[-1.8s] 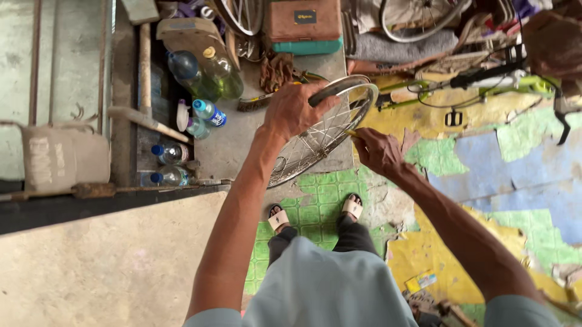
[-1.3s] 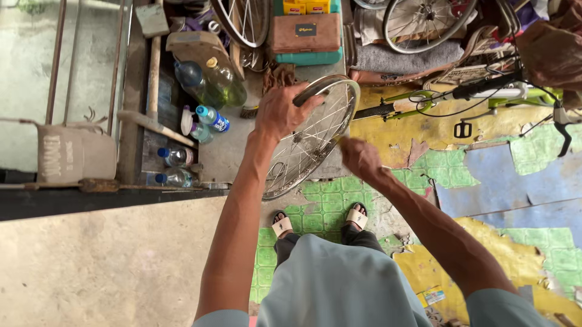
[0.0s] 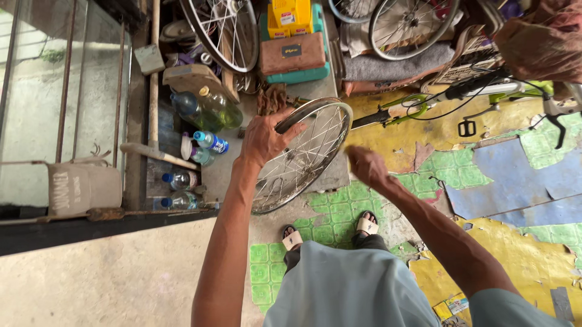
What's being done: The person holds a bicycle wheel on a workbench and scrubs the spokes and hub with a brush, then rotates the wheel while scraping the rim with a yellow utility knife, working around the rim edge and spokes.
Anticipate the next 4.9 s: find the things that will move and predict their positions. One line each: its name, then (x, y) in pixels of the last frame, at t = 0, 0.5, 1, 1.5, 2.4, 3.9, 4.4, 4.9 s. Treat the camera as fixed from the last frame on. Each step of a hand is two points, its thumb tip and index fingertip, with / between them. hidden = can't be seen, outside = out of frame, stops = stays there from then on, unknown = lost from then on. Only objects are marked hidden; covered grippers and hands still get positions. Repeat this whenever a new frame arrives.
bare spoked bicycle wheel: (296, 157) (297, 158) (293, 160) (292, 159) (293, 161) (308, 152) (314, 148) (316, 151)
yellow utility knife: (346, 151) (343, 152) (338, 156) (331, 160) (294, 135) (333, 155) (336, 151) (339, 155)
left hand: (305, 127)/(295, 112) (302, 131)/(292, 114) (291, 135)/(284, 119) (292, 132)/(284, 115) (292, 147)/(273, 126) (316, 112)/(299, 106) (318, 112)/(301, 102) (323, 113)/(305, 102)
right hand: (348, 151)/(348, 153) (344, 150)/(346, 158) (339, 160)/(342, 167) (332, 165)/(334, 172) (281, 145)/(277, 146) (334, 157)/(339, 154) (336, 157)/(340, 153) (339, 159)/(342, 155)

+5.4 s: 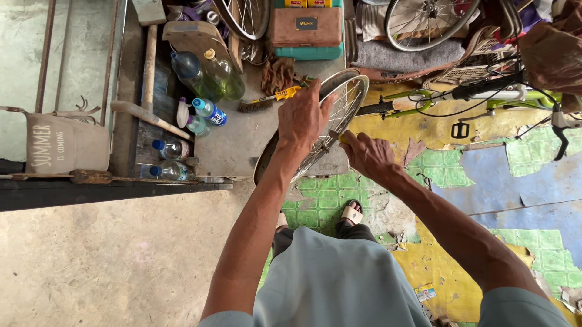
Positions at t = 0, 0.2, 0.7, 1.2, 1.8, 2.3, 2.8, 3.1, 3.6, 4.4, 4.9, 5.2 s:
bare spoked bicycle wheel: (323, 133) (323, 131) (323, 130) (316, 131) (308, 129) (302, 129) (304, 129) (307, 131) (332, 126) (339, 119) stops
yellow utility knife: (342, 138) (340, 145) (343, 141) (336, 146) (333, 145) (332, 147) (324, 153) (334, 150) (343, 149) (346, 147) (353, 144) (350, 145)
left hand: (334, 96)/(316, 85) (335, 92)/(320, 80) (336, 94)/(320, 80) (330, 97)/(318, 87) (321, 100)/(309, 86) (309, 102)/(294, 86) (313, 102)/(300, 85) (317, 95)/(302, 87) (339, 105)/(324, 91) (343, 108)/(329, 89) stops
right hand: (343, 143)/(347, 140) (340, 147)/(345, 143) (343, 145)/(347, 148) (336, 148)/(343, 150) (334, 148)/(335, 146) (334, 146)/(332, 155) (326, 147)/(324, 164) (335, 151)/(337, 156) (343, 151)/(346, 150) (346, 150)/(348, 144) (356, 146)/(358, 149) (351, 147)/(355, 151)

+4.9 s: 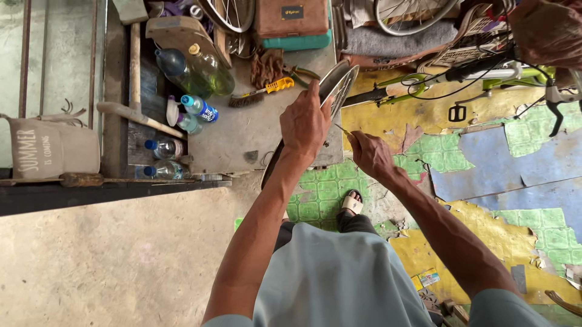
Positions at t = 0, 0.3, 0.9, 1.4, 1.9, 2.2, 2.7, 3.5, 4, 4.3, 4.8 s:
bare spoked bicycle wheel: (330, 111) (332, 111) (328, 112) (325, 120) (321, 123) (317, 122) (317, 123) (313, 123) (296, 125) (292, 125) (293, 129)
yellow utility knife: (346, 134) (344, 134) (337, 140) (339, 139) (338, 136) (338, 134) (337, 131) (344, 133) (327, 135) (321, 137) (319, 151)
left hand: (330, 99)/(316, 82) (332, 98)/(318, 80) (329, 100)/(313, 82) (330, 98)/(317, 81) (329, 98)/(316, 81) (326, 97)/(314, 80) (326, 99)/(315, 82) (321, 97)/(313, 83) (297, 97)/(286, 85) (289, 100)/(276, 85) (293, 118)/(278, 100)
right hand: (350, 135)/(352, 138) (345, 137)/(349, 140) (340, 140)/(346, 148) (341, 140)/(345, 143) (340, 138)/(340, 133) (340, 136)/(341, 133) (341, 134)/(346, 132) (348, 134)/(345, 144) (333, 135)/(333, 146) (324, 138)/(326, 149) (320, 143)/(323, 159)

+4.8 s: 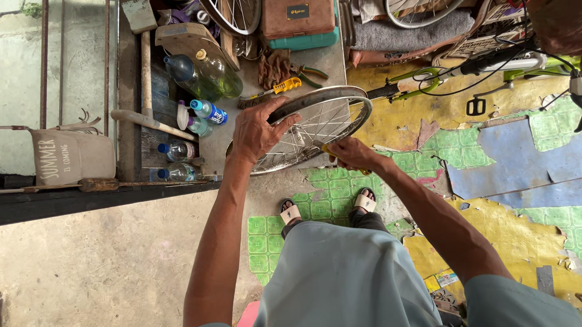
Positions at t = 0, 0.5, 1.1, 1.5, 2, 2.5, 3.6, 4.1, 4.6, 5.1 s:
bare spoked bicycle wheel: (300, 130) (298, 130) (298, 127) (298, 127) (301, 127) (307, 125) (308, 119) (303, 125) (297, 128) (297, 128)
yellow utility knife: (328, 150) (322, 146) (325, 145) (325, 142) (314, 155) (299, 166) (297, 214) (303, 170) (322, 147) (329, 139)
left hand: (300, 119)/(285, 101) (291, 117)/(277, 100) (298, 107)/(280, 93) (298, 105)/(282, 92) (301, 97)/(285, 88) (307, 95)/(290, 84) (309, 91)/(292, 80) (303, 95)/(290, 86) (292, 105)/(277, 97) (293, 102)/(279, 98)
right hand: (330, 142)/(333, 158) (323, 144)/(328, 159) (326, 142)/(329, 161) (328, 140)/(328, 160) (315, 157)/(319, 170) (300, 169)/(303, 178) (286, 180)/(287, 188) (307, 176)/(313, 181) (322, 148)/(322, 160) (329, 141)/(336, 149)

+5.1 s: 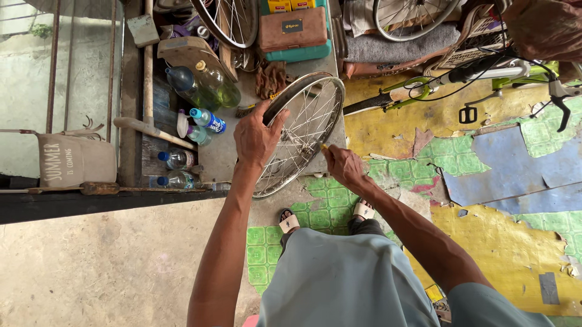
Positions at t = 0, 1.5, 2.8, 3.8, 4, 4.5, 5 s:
bare spoked bicycle wheel: (293, 136) (293, 132) (279, 133) (271, 136) (268, 138) (261, 142) (261, 142)
yellow utility knife: (325, 148) (326, 141) (314, 136) (308, 152) (301, 155) stops
left hand: (288, 112)/(275, 108) (291, 105)/(278, 99) (254, 105)/(246, 102) (240, 108)/(233, 108) (235, 110)/(227, 110) (224, 117)/(220, 125) (225, 118)/(220, 121)
right hand: (325, 150)/(332, 158) (324, 147)/(322, 136) (315, 139)/(316, 143) (306, 153)/(308, 154) (299, 157)/(302, 156) (298, 153)/(300, 162) (297, 151)/(298, 156)

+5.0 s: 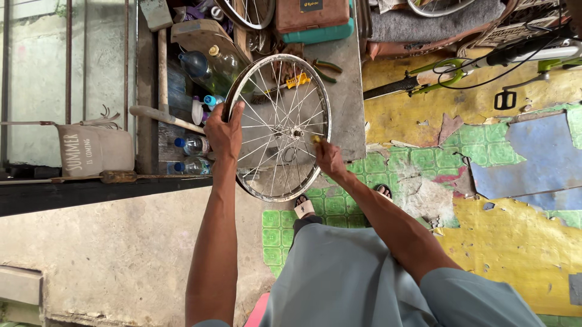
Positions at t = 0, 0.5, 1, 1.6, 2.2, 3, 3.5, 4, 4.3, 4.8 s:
bare spoked bicycle wheel: (278, 128) (279, 129) (285, 128) (307, 123) (319, 123) (322, 122) (325, 122) (328, 122) (345, 121) (324, 119)
yellow utility knife: (317, 139) (320, 137) (331, 136) (357, 118) (349, 132) (385, 88) (385, 82) (388, 79) (395, 75) (383, 88)
left hand: (242, 103)/(237, 106) (241, 105)/(237, 114) (249, 102)/(243, 101) (292, 99)/(281, 90) (318, 97)/(303, 83) (327, 97)/(310, 79) (332, 97)/(314, 81) (337, 99)/(325, 89) (350, 107)/(336, 90) (329, 92)/(316, 86)
right hand: (315, 137)/(316, 143) (318, 138)/(317, 141) (329, 134)/(330, 139) (356, 117)/(358, 127) (352, 136)/(354, 139) (390, 94)/(389, 99) (385, 92)/(390, 79) (385, 89)/(397, 84) (396, 91)/(405, 87) (385, 89)/(380, 93)

